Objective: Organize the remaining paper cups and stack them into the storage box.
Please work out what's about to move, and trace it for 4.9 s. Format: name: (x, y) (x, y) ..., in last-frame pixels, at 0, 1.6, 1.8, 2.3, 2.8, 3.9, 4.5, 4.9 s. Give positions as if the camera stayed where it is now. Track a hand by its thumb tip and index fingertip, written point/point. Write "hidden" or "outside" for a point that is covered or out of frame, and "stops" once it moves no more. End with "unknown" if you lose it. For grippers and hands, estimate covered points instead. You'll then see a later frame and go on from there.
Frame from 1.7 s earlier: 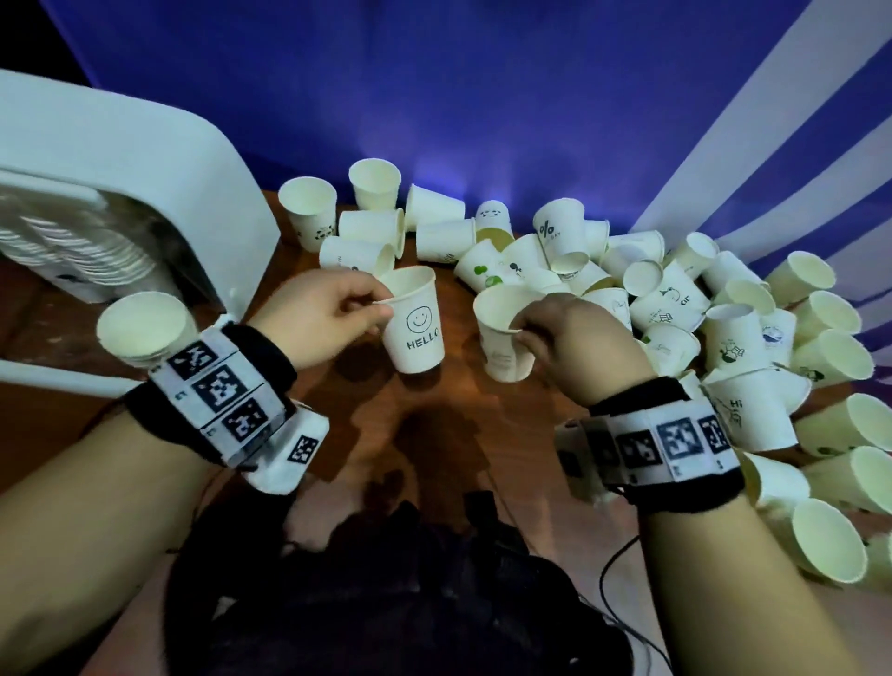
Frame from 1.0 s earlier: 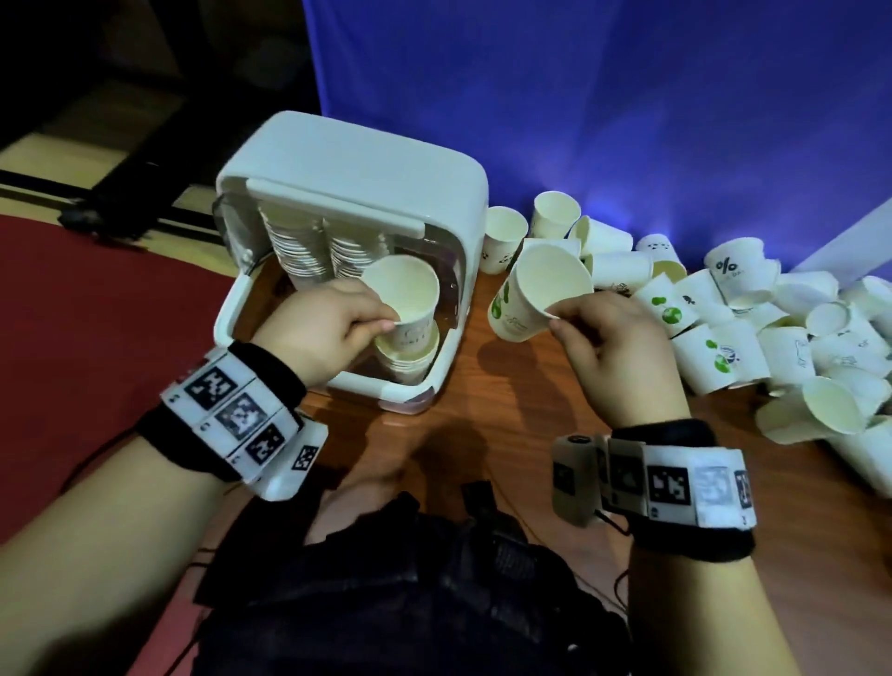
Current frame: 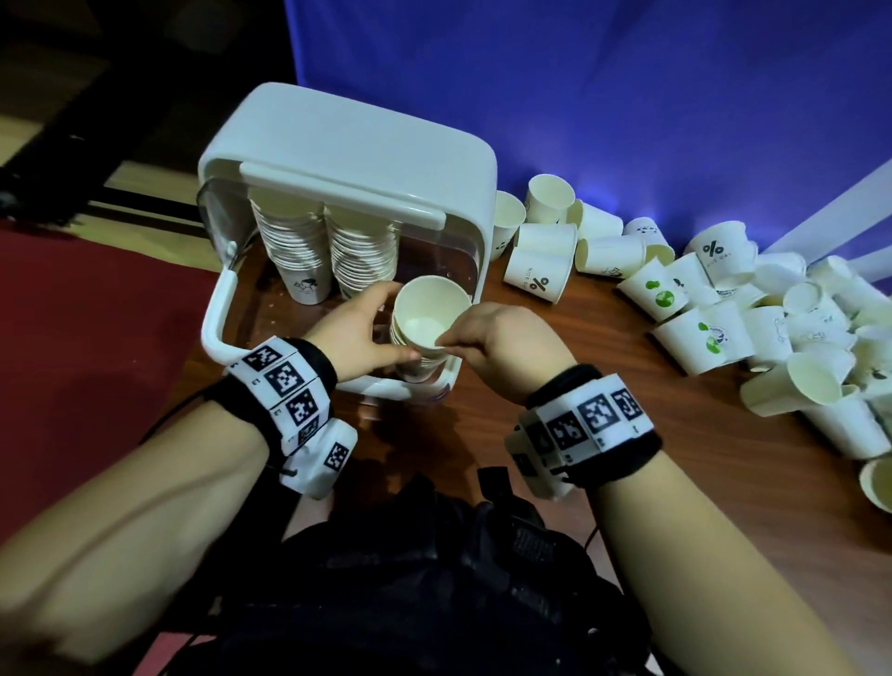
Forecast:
paper cup with percent sign: (537, 275) (578, 268) (599, 256) (424, 289) (421, 291) hidden hidden hidden
paper cup with black cartoon: (610, 255) (616, 245) (648, 221) (604, 271) (568, 283) (424, 319) (432, 308) (437, 300)
left hand: (418, 357)/(405, 288) (564, 240)/(564, 234) (581, 231)/(579, 223) (390, 272)/(393, 261) (387, 277)/(388, 271) (418, 365)/(400, 296) (563, 288)/(555, 262) (538, 241)/(518, 210)
right hand: (441, 343)/(434, 338) (645, 241)/(638, 239) (682, 222)/(675, 222) (644, 273)/(644, 272) (611, 296)/(605, 290) (443, 340)/(434, 338) (615, 276)/(605, 277) (599, 212)/(579, 191)

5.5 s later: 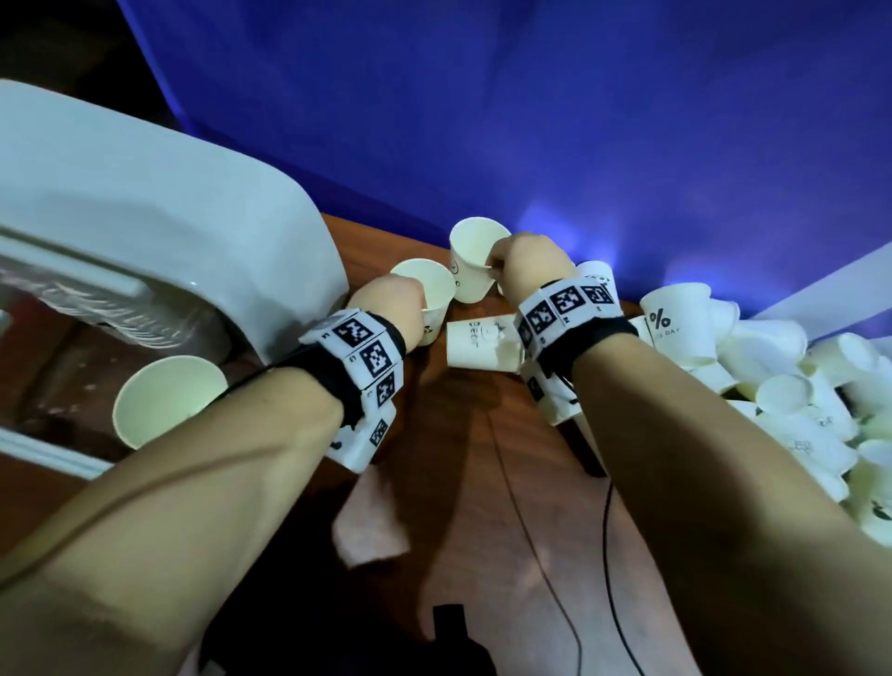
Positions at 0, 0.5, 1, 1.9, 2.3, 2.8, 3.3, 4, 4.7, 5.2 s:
panda paper cup: (425, 295) (279, 344) (65, 394) (170, 420) hidden hidden hidden hidden hidden hidden
HELLO smiley paper cup: (477, 258) (463, 320) (306, 356) (80, 386) (152, 400) (168, 415) (168, 415) (168, 415) hidden hidden
deer paper cup: (484, 343) (484, 343) (484, 343) (484, 343) (484, 343) (484, 343) (484, 343) (475, 403) (147, 344) (228, 389)
paper cup with green print: (563, 371) (563, 371) (563, 371) (563, 371) (563, 371) (563, 371) (563, 371) (547, 344) (333, 363) (92, 374)
left hand: (410, 310)/(412, 300) (247, 353)/(262, 346) (17, 433)/(53, 414) (165, 470)/(135, 348) (189, 465)/(177, 345) (172, 470)/(149, 318) (432, 491)/(440, 390) (478, 470)/(476, 358) (117, 449)/(34, 301) (183, 464)/(167, 351)
right hand: (510, 269)/(493, 264) (502, 351)/(492, 337) (349, 413)/(343, 388) (91, 440)/(132, 404) (166, 446)/(187, 428) (223, 461)/(239, 418) (591, 419)/(582, 403) (569, 343)/(555, 330) (366, 389)/(371, 377) (132, 441)/(150, 413)

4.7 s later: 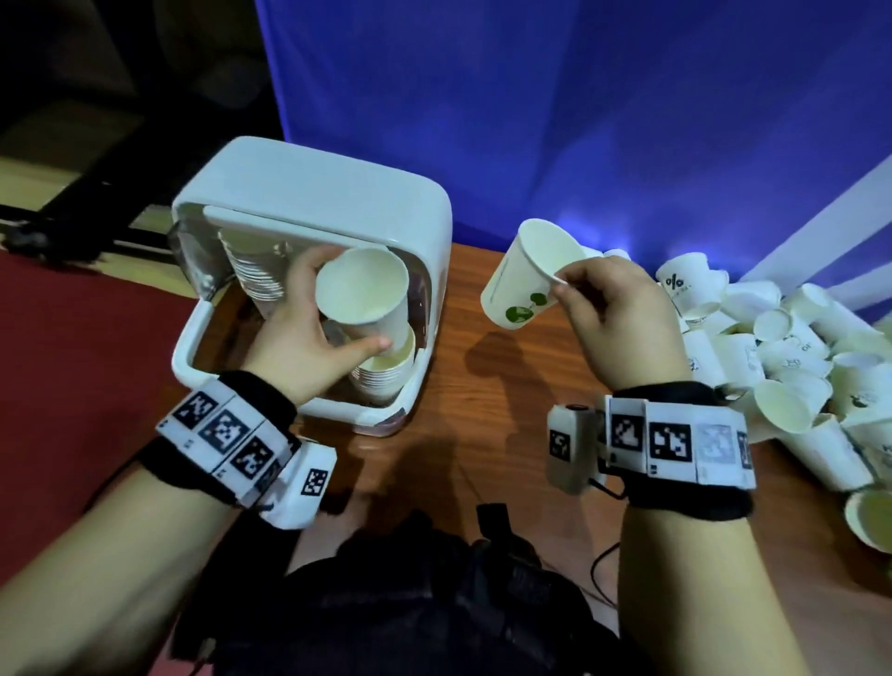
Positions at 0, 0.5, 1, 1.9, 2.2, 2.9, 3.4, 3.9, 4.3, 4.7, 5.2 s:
deer paper cup: (365, 297) (390, 344) hidden hidden hidden hidden hidden hidden hidden hidden hidden
paper cup with green print: (530, 275) (428, 273) (357, 324) (376, 339) (381, 343) hidden hidden hidden hidden hidden hidden
white paper cup: (573, 259) (573, 259) (573, 259) (573, 259) (573, 259) (579, 261) (618, 257) (388, 277) (366, 322) (365, 346) hidden
paper cup with green print: (668, 368) (668, 368) (668, 368) (668, 368) (668, 368) (659, 353) (677, 336) (549, 333) (510, 318) (389, 280) (374, 325)
left hand: (391, 345)/(345, 253) (387, 384)/(362, 309) (384, 391)/(361, 315) (456, 369)/(455, 306) (569, 352)/(562, 326) (565, 262)/(565, 266) (600, 243)/(599, 246) (363, 286)/(366, 275) (356, 350)/(360, 341) (357, 363)/(359, 338) (368, 373)/(358, 307)
right hand: (557, 283)/(553, 280) (461, 302)/(454, 295) (372, 345)/(372, 340) (547, 345)/(534, 337) (670, 359)/(658, 341) (657, 326)/(651, 329) (697, 333)/(691, 335) (574, 339)/(572, 336) (537, 331)/(536, 328) (416, 298)/(413, 291) (396, 352)/(377, 346)

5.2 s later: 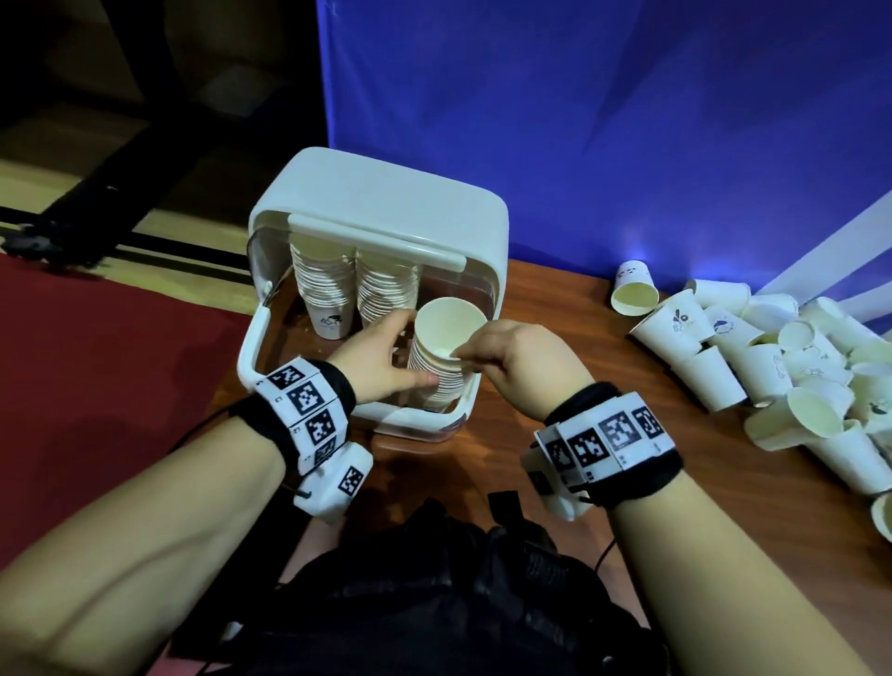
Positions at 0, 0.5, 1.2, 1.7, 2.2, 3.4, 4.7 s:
blue whale paper cup: (708, 378) (708, 378) (708, 378) (716, 380) (749, 319) (445, 341) hidden
white paper cup with small print: (794, 420) (794, 420) (798, 415) (769, 419) (737, 359) (483, 274) (447, 325)
left hand: (438, 379)/(421, 315) (434, 371)/(426, 292) (685, 386)/(677, 362) (702, 369)/(688, 355) (730, 303)/(713, 312) (437, 360)/(430, 317) (434, 375)/(413, 307)
right hand: (473, 359)/(452, 353) (472, 362)/(454, 344) (813, 430)/(803, 414) (815, 411)/(806, 411) (805, 367)/(790, 365) (520, 284)/(516, 281) (483, 355)/(484, 316)

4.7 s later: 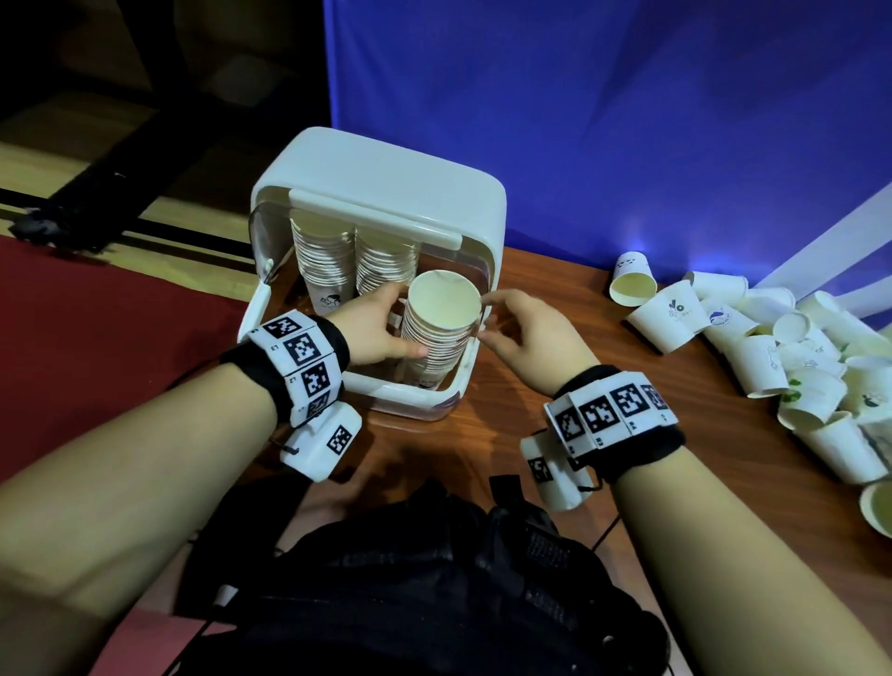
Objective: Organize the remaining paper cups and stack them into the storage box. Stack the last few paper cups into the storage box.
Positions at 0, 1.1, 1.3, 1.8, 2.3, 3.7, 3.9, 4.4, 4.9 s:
stack of nested paper cups: (438, 332) (443, 288) stops
white paper cup with Hi print: (843, 447) (843, 447) (843, 447) (843, 447) (843, 447) (741, 459) (687, 457) (438, 362) (337, 327)
paper cup with black drawing: outside outside outside outside outside (889, 537) (815, 509) (560, 401) (420, 313)
left hand: (429, 351)/(410, 286) (439, 335)/(423, 312) (450, 333)/(425, 310) (438, 353)/(430, 334) (642, 457)/(636, 435) (849, 477)/(840, 482) (792, 472)/(787, 474) (464, 384)/(457, 378) (319, 332)/(321, 329)
right hand: (477, 331)/(479, 294) (428, 340)/(438, 316) (425, 340)/(440, 316) (455, 350)/(456, 342) (721, 478)/(709, 463) outside outside/(875, 514) (611, 419)/(603, 408) (436, 322)/(435, 315)

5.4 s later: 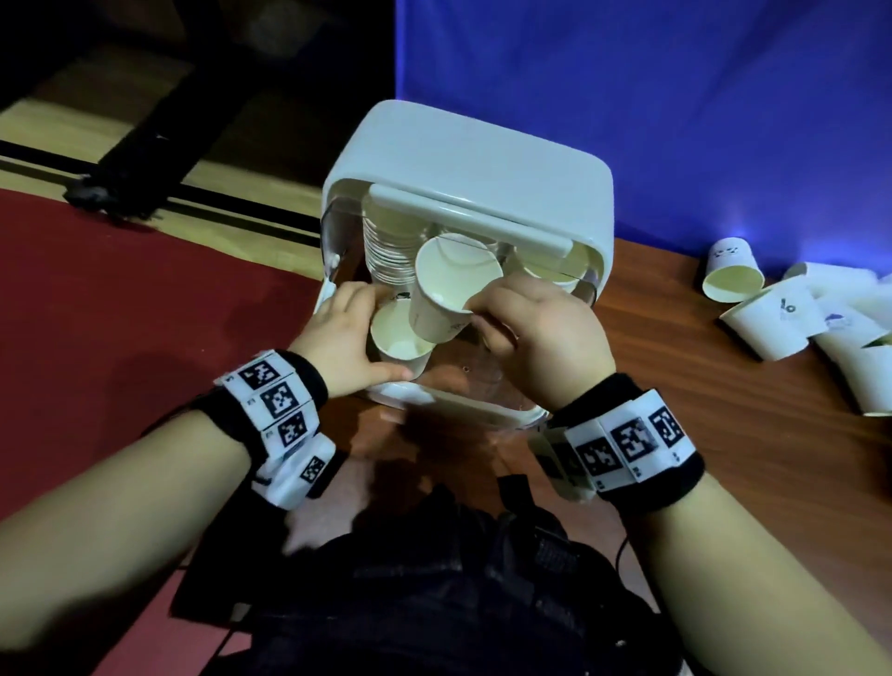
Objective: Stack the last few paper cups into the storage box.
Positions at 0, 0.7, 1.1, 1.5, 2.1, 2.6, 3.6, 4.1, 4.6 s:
paper cup with black drawing: (450, 287) (408, 330) (395, 322) (395, 322) hidden hidden hidden hidden hidden
blue whale paper cup: outside outside outside outside outside outside (420, 307) (409, 332) hidden
white paper cup with small print: outside outside outside outside outside outside (589, 355) (527, 322) (417, 300)
left hand: (411, 373)/(388, 289) (409, 371)/(396, 290) (509, 387)/(515, 346) (803, 465)/(798, 440) outside outside (399, 311)/(397, 308) (399, 349)/(400, 335) (418, 365)/(396, 299)
right hand: (476, 315)/(472, 317) (423, 354)/(411, 342) (556, 389)/(539, 357) outside/(884, 466) outside outside (614, 378)/(610, 372) (557, 347)/(549, 342) (443, 331)/(436, 324)

